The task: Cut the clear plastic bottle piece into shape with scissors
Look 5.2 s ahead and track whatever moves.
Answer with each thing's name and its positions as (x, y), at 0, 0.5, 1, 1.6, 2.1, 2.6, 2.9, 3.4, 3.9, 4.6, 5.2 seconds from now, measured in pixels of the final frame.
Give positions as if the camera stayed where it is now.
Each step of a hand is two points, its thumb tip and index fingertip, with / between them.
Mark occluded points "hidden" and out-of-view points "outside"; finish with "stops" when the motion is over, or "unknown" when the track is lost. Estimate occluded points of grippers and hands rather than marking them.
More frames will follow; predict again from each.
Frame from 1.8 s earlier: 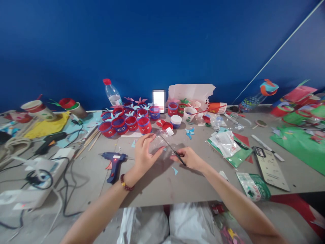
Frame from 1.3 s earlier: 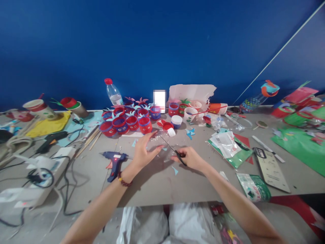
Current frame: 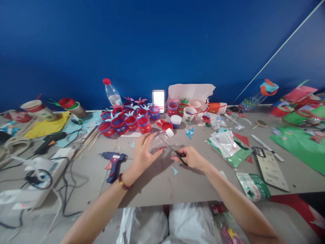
bottle neck with white cap: (169, 133) (169, 133) (169, 132) (170, 134) (171, 135) (171, 134) (170, 135) (172, 139) (179, 133) stops
left hand: (163, 147)/(156, 134) (161, 145)/(157, 133) (162, 146)/(157, 133) (165, 149)/(156, 132) (165, 149)/(156, 133) (164, 149)/(155, 131) (165, 151)/(159, 132) (164, 152)/(163, 138) (165, 149)/(164, 140) (165, 150)/(155, 135) (165, 150)/(156, 137)
right hand: (171, 160)/(185, 160) (170, 161)/(184, 161) (171, 161)/(183, 160) (170, 160)/(182, 160) (170, 161)/(183, 160) (171, 159)/(183, 160) (170, 159)/(183, 161) (171, 160)/(183, 162) (172, 154)/(178, 158) (170, 156)/(179, 159) (171, 155)/(182, 159)

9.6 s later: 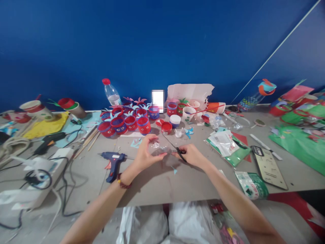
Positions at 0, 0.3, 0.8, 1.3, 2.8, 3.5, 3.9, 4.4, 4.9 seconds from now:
clear plastic bottle piece: (158, 147) (155, 144) (153, 143) (153, 141) (159, 146) (158, 146) (156, 143) stops
left hand: (165, 153)/(158, 138) (161, 148)/(155, 136) (160, 146)/(155, 132) (160, 144)/(150, 130) (164, 149)/(156, 137) (163, 149)/(155, 136) (162, 147)/(154, 134) (163, 151)/(155, 136) (161, 149)/(155, 137)

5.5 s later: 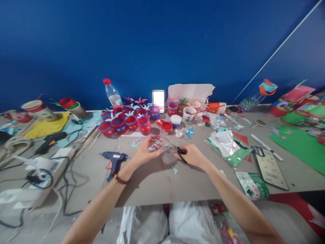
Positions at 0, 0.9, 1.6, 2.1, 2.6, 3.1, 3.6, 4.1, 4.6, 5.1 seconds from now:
left hand: (163, 151)/(159, 139) (161, 147)/(157, 137) (162, 150)/(160, 141) (158, 143)/(159, 140) (157, 141)/(160, 140) (158, 142)/(160, 141) (155, 136)/(159, 137) (160, 145)/(159, 141) (157, 142)/(160, 141) (156, 140)/(159, 141)

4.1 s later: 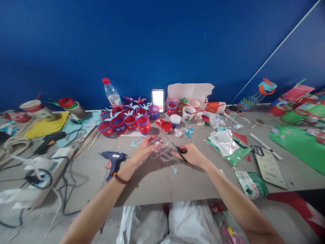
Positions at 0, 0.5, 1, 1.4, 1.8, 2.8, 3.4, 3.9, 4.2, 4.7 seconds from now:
left hand: (159, 144)/(158, 140) (157, 142)/(159, 140) (155, 140)/(159, 140) (155, 140)/(160, 141) (156, 141)/(161, 143) (154, 140)/(156, 140) (155, 143)/(156, 142) (153, 140)/(159, 143) stops

